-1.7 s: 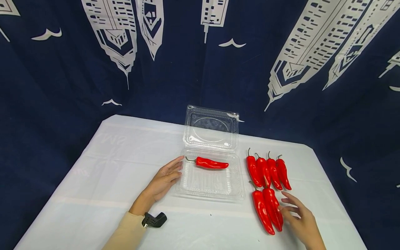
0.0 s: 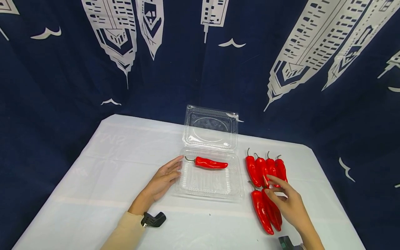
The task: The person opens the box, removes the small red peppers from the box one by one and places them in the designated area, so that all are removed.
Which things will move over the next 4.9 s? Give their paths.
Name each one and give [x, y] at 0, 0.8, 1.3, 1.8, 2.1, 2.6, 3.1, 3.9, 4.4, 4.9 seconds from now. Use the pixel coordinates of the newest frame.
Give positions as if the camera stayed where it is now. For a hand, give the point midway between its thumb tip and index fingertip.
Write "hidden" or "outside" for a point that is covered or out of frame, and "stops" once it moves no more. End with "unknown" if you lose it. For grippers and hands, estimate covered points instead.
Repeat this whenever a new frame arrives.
small red pepper: [210, 164] [210, 164] [210, 164] [210, 164] [210, 164] [210, 164] [210, 164] [209, 167] [209, 170] [210, 174]
right hand: [270, 184] [253, 174] [239, 167] [226, 165] [221, 166] [219, 166] [215, 165] [213, 166] [213, 169] [211, 175]

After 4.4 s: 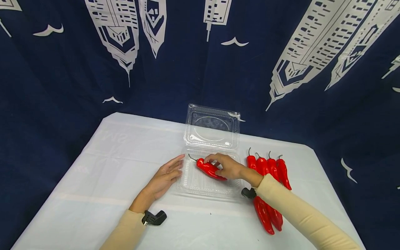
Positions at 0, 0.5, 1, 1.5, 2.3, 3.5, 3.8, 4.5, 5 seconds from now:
small red pepper: [210, 169] [211, 173] [213, 175] [215, 174] [219, 171] [234, 167] [240, 168] [254, 173] [265, 177]
right hand: [214, 168] [212, 174] [213, 176] [215, 174] [219, 170] [235, 166] [241, 167] [255, 170] [268, 171]

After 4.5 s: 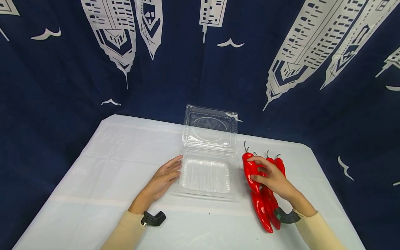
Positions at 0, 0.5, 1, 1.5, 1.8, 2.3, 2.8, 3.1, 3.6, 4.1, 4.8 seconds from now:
small red pepper: [251, 172] [263, 176] [274, 183] [283, 193] [284, 198] [285, 203] [285, 206] [285, 206] stops
right hand: [253, 169] [266, 170] [277, 176] [285, 185] [286, 189] [286, 196] [286, 199] [286, 199] [285, 201] stops

